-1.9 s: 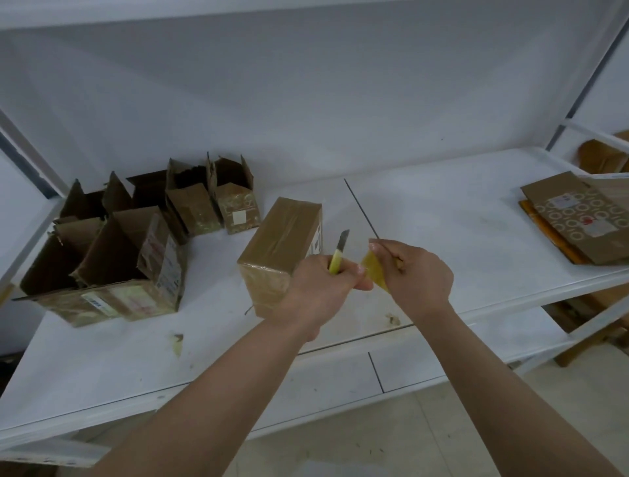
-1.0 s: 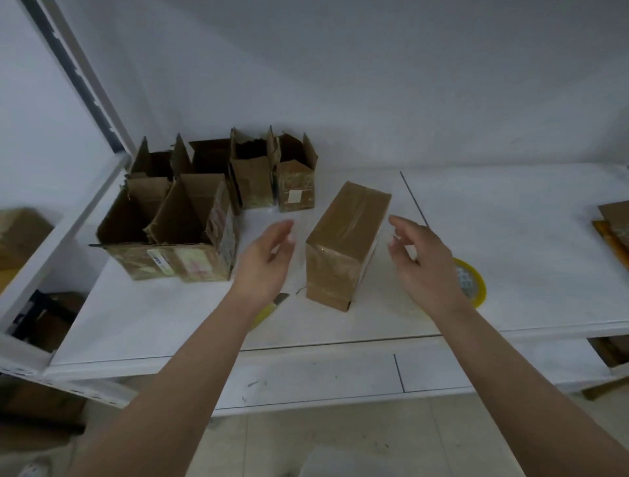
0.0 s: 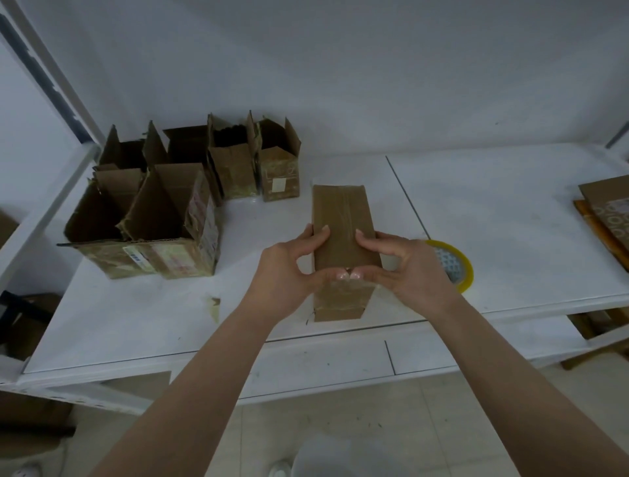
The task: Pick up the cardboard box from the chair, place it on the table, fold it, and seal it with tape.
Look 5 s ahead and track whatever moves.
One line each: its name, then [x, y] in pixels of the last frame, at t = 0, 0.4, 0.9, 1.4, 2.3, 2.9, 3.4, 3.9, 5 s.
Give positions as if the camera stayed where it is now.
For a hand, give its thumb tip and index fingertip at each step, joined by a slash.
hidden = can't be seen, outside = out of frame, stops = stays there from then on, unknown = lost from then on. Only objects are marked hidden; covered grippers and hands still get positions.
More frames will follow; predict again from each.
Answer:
small plain brown cardboard box: [344, 251] [344, 250] [343, 253] [343, 253] [343, 252] [346, 253] [344, 251] [348, 249] [349, 217]
left hand: [347, 275]/[327, 227] [339, 286]/[322, 220] [315, 277]/[319, 284] [320, 281]/[315, 280] [351, 274]/[350, 232] [354, 272]/[351, 228] [351, 273]/[350, 231] [380, 253]/[351, 221] [334, 206]/[346, 182]
right hand: [351, 274]/[351, 234] [347, 281]/[353, 233] [346, 279]/[352, 230] [344, 279]/[352, 230] [358, 279]/[383, 256] [384, 288]/[383, 287] [360, 276]/[383, 280] [401, 226]/[394, 252] [342, 198]/[364, 179]

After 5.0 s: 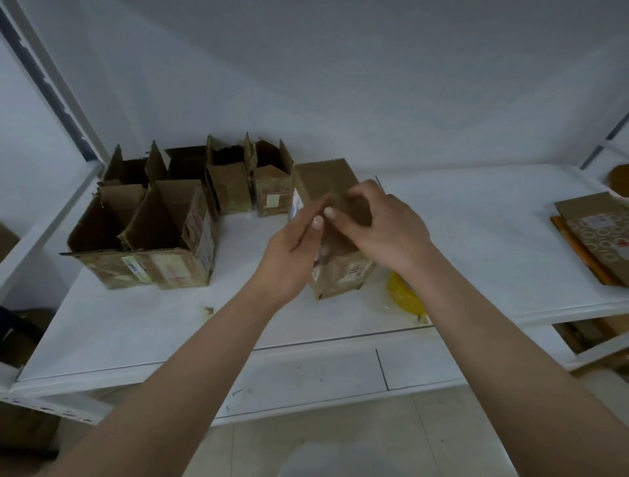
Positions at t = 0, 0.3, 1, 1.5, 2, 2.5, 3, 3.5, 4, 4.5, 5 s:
small plain brown cardboard box: [334, 228] [335, 262] [336, 262] [337, 263] [336, 263] [338, 263] [337, 262] [338, 262] [339, 261] [330, 254] [350, 233]
left hand: [319, 217]/[331, 196] [320, 250]/[330, 231] [327, 286]/[336, 246] [308, 281]/[320, 246] [325, 296]/[322, 259] [338, 285]/[340, 244] [338, 284]/[339, 242] [337, 285]/[340, 244] [343, 285]/[341, 242] [352, 254]/[334, 209] [299, 237]/[288, 229]
right hand: [327, 210]/[348, 194] [347, 246]/[340, 238] [340, 289]/[342, 256] [340, 285]/[343, 249] [339, 287]/[342, 253] [356, 285]/[374, 288] [371, 287]/[369, 289] [346, 291]/[373, 283] [376, 264]/[373, 287] [393, 264]/[383, 276] [383, 249]/[373, 248]

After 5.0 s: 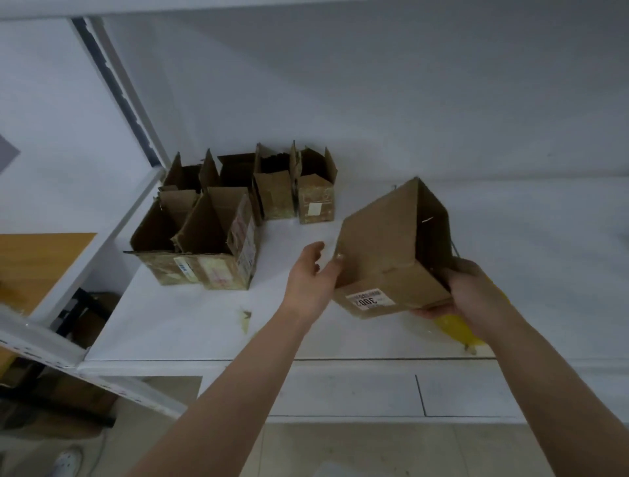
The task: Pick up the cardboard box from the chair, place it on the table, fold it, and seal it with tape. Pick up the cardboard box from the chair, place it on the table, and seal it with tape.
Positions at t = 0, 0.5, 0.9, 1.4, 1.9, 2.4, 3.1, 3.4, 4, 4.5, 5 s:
small plain brown cardboard box: [393, 250] [321, 234] [274, 233] [273, 236] [259, 226] stops
Eiio printed cardboard box: outside outside outside outside outside outside outside outside outside outside [504, 232]
left hand: [339, 252]/[328, 241] [288, 228]/[280, 246] [240, 225]/[231, 222] [266, 210]/[260, 201] [417, 251]/[415, 238] outside outside outside outside [608, 207]/[621, 225] [387, 213]/[399, 212]
right hand: [429, 269]/[417, 267] [336, 227]/[336, 235] [277, 226]/[290, 237] [303, 218]/[320, 231] [440, 255]/[454, 256] outside outside outside outside outside [585, 214]/[537, 224]

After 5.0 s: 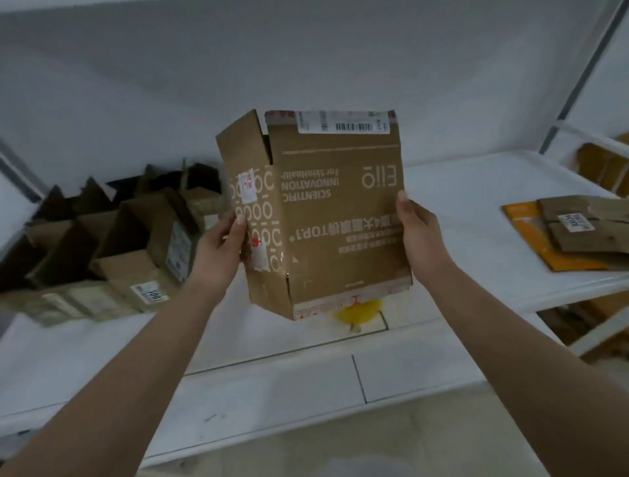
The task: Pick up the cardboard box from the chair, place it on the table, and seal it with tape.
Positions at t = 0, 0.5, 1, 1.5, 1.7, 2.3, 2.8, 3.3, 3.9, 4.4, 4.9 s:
yellowish roll of packing tape: [357, 305] [357, 305] [357, 305] [357, 305] [357, 305] [357, 305] [357, 305] [357, 305] [357, 305] [357, 305] [355, 291]
Eiio printed cardboard box: [319, 214] [247, 257] [238, 271] [246, 273] [235, 275] [229, 276] [226, 277] [229, 278] [212, 288] [226, 293] [225, 291]
left hand: [240, 213]/[254, 211] [146, 225]/[179, 224] [129, 212]/[191, 228] [135, 220]/[187, 229] [130, 206]/[179, 214] [140, 212]/[147, 208] [98, 203]/[153, 199] [141, 244]/[162, 198] [127, 228]/[170, 249] [210, 256]/[217, 214] [206, 324]/[221, 221]
right hand: [400, 189]/[375, 204] [322, 226]/[290, 230] [296, 212]/[262, 230] [293, 211]/[291, 209] [280, 200]/[282, 187] [273, 205]/[246, 195] [247, 199]/[250, 199] [246, 209]/[248, 198] [263, 190]/[248, 219] [257, 245]/[254, 246] [344, 329]/[344, 297]

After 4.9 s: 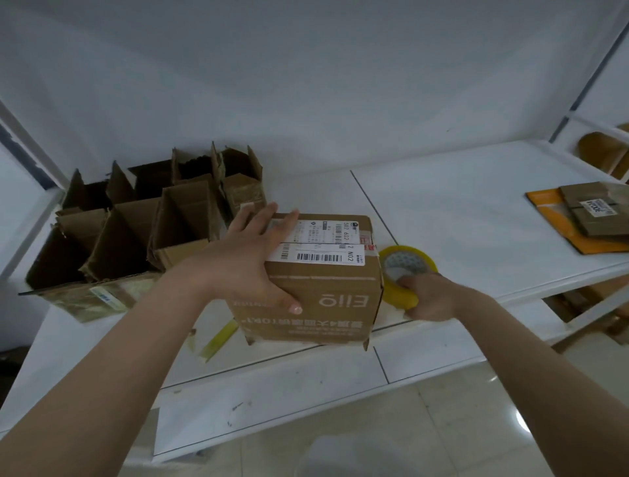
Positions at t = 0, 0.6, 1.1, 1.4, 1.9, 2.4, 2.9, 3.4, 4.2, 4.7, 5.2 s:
yellowish roll of packing tape: [407, 276] [485, 233] [494, 180] [422, 192] [414, 186] [422, 193] [377, 190] [367, 190] [386, 182] [506, 232] [486, 257]
Eiio printed cardboard box: [307, 278] [332, 250] [374, 258] [382, 267] [382, 262] [382, 262] [382, 262] [378, 257] [381, 258] [378, 256] [375, 256]
left hand: [298, 312]/[296, 209] [327, 272]/[318, 176] [379, 274]/[359, 192] [388, 241]/[358, 200] [335, 160]/[335, 186] [298, 180]/[303, 199] [275, 213]/[284, 229] [295, 236]/[307, 271] [369, 261]/[356, 190] [361, 262]/[338, 187] [397, 239]/[358, 180]
right hand: [400, 313]/[393, 283] [472, 234]/[481, 240] [496, 157]/[463, 163] [401, 161]/[385, 176] [404, 149]/[381, 172] [381, 140]/[388, 173] [355, 136]/[360, 171] [340, 132]/[351, 166] [402, 136]/[384, 174] [448, 192]/[480, 214] [431, 217]/[461, 242]

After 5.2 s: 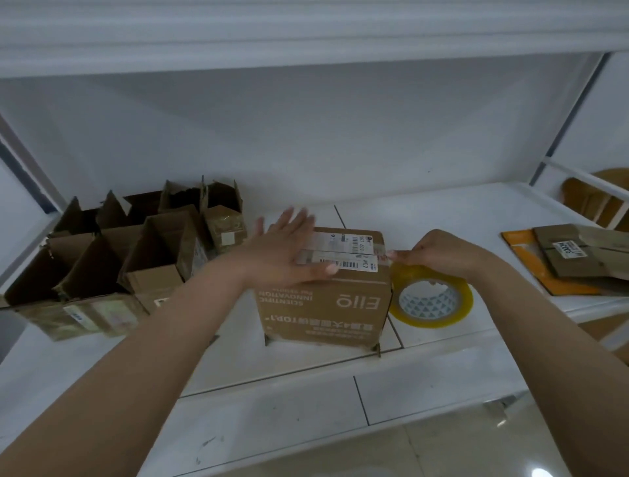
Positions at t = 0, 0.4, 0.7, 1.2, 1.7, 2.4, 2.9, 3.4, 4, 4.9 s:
yellow utility knife: hidden hidden hidden [196, 357] [272, 223] [370, 222] [388, 242] [400, 278] [385, 233] [308, 240]
yellowish roll of packing tape: [430, 293] [428, 295] [426, 292] [423, 299] [420, 301] [422, 304] [437, 325] [447, 327] [447, 341] [421, 302]
Eiio printed cardboard box: [324, 287] [322, 285] [319, 288] [319, 288] [319, 288] [310, 284] [312, 283] [307, 278] [308, 275] [305, 273]
left hand: [337, 272]/[316, 216] [356, 261]/[351, 229] [215, 281]/[218, 280] [184, 359]/[182, 354] [268, 224]/[272, 224] [359, 218]/[359, 244] [378, 229]/[368, 264] [386, 262]/[367, 265] [370, 261]/[360, 237] [300, 284]/[308, 247]
right hand: [381, 252]/[413, 278] [379, 251]/[417, 270] [376, 251]/[411, 273] [375, 256]/[403, 279] [375, 255]/[403, 280] [405, 271]/[398, 266] [406, 284]/[398, 288] [414, 275]/[403, 284] [417, 289]/[408, 298] [395, 254]/[387, 259]

